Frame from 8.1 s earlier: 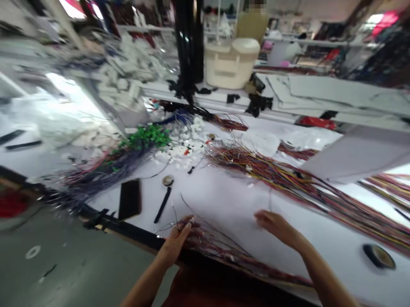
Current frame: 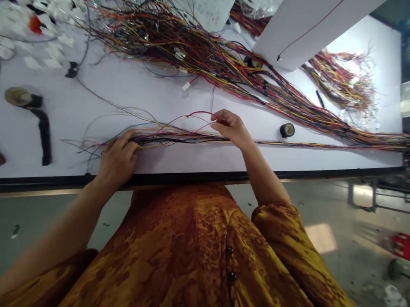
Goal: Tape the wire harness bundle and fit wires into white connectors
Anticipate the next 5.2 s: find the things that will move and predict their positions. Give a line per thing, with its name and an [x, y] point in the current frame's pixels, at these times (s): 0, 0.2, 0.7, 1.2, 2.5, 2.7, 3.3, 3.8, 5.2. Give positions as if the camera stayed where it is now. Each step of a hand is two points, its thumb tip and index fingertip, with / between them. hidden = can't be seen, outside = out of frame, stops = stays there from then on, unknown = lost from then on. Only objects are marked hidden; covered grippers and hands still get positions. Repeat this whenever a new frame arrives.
multicolored wire harness: [195, 137] [196, 138] [201, 136] [217, 139] [210, 162] [209, 159] [214, 158] [215, 158] [206, 159]
left hand: [136, 151]/[141, 149] [134, 150]/[139, 152] [135, 159]/[136, 151] [193, 142]/[191, 135] [184, 165]/[189, 165] [183, 141]/[183, 134] [187, 156]/[187, 159] [159, 121]/[164, 121] [161, 100]/[156, 109]
right hand: [213, 124]/[214, 124] [215, 143]/[214, 143] [217, 135]/[219, 137] [282, 93]/[270, 112] [178, 100]/[179, 106] [176, 117]/[175, 118] [199, 115]/[202, 120] [210, 112]/[210, 119] [188, 129]/[186, 129]

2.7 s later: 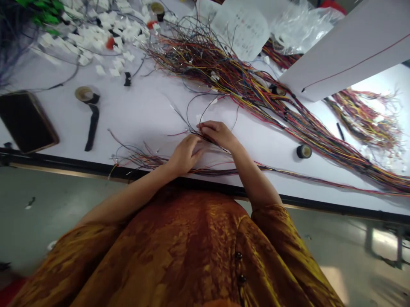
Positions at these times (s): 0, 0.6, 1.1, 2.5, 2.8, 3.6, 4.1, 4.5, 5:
left hand: [203, 151]/[204, 145] [204, 165]/[203, 168] [188, 130]/[192, 131] [193, 113]/[187, 120] [196, 121]/[192, 119] [199, 130]/[196, 126] [191, 124]/[190, 120] [196, 125]/[193, 125] [188, 123]/[187, 125]
right hand: [202, 129]/[200, 130] [224, 131]/[224, 135] [234, 129]/[232, 136] [211, 141]/[208, 141] [211, 140]/[208, 139] [213, 135]/[210, 136] [209, 139]/[208, 143] [218, 136]/[217, 140] [204, 141]/[206, 144]

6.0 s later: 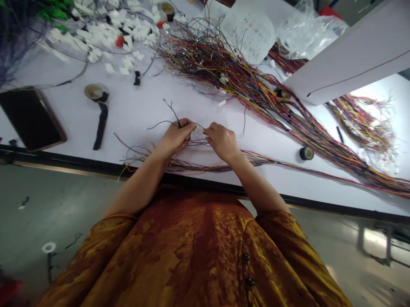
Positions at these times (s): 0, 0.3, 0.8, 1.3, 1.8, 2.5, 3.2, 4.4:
multicolored wire harness: [224, 166] [224, 166] [228, 161] [223, 161] [230, 159] [231, 158] [241, 158] [244, 161]
black tape roll: [306, 153] [306, 153] [306, 153] [306, 153] [306, 153] [306, 153] [306, 153] [248, 128]
white plastic connector: [203, 127] [202, 127] [238, 111] [221, 119] [204, 128] [202, 130] [200, 132] [211, 138]
left hand: [196, 126]/[192, 129] [194, 124]/[191, 126] [167, 129]/[168, 129] [213, 127]/[213, 123] [206, 129]/[202, 127] [203, 133]/[201, 127] [208, 134]/[206, 132] [220, 140]/[220, 136]
right hand: [207, 134]/[203, 136] [205, 133]/[206, 136] [230, 116]/[226, 120] [208, 132]/[208, 136] [215, 121]/[216, 124] [217, 130]/[216, 133] [208, 135]/[205, 141] [250, 127]/[249, 120]

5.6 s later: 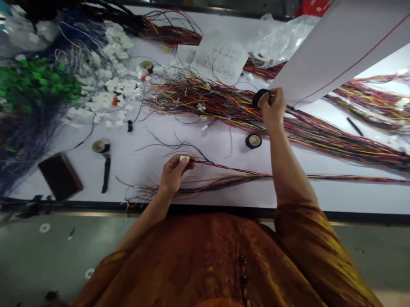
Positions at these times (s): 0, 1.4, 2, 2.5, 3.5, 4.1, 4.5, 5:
multicolored wire harness: [231, 180] [235, 189] [247, 185] [247, 182] [242, 194] [250, 191] [251, 191] [245, 186]
black tape roll: hidden [195, 171] [217, 169] [198, 172] [230, 167] [220, 184] [221, 182] [205, 184]
white plastic connector: [184, 159] [183, 166] [185, 169] [203, 189] [201, 156] [204, 150] [204, 150] [218, 154]
left hand: [189, 158]/[190, 158] [188, 167]/[189, 164] [190, 169]/[189, 166] [202, 186]/[210, 182] [218, 164]/[213, 163] [215, 161]/[207, 166] [216, 161]/[208, 164] [218, 162]/[210, 164]

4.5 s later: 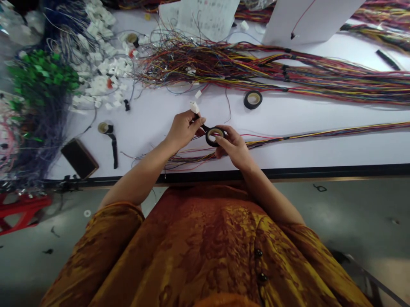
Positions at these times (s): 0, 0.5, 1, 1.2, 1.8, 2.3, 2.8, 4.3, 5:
multicolored wire harness: [250, 145] [244, 144] [257, 140] [242, 144] [251, 142] [230, 132] [229, 141] [216, 143] [218, 143]
black tape roll: [215, 136] [199, 140] [208, 119] [214, 122] [221, 134] [255, 117] [291, 99] stops
white plastic connector: [195, 107] [212, 113] [220, 149] [210, 147] [206, 108] [195, 102] [188, 112] [201, 85] [215, 88]
left hand: [208, 118]/[202, 125] [213, 123]/[205, 126] [214, 140]/[217, 142] [211, 138]/[210, 139] [213, 130]/[210, 133] [209, 122]/[205, 127] [206, 127]/[205, 128] [184, 103]/[188, 104] [169, 129]/[164, 135]
right hand: [215, 136]/[215, 129] [196, 139]/[202, 133] [219, 129]/[209, 120] [213, 133]/[213, 131] [215, 137]/[213, 135] [204, 160]/[209, 167] [215, 134]/[215, 136] [205, 119]/[207, 125] [206, 113]/[211, 116]

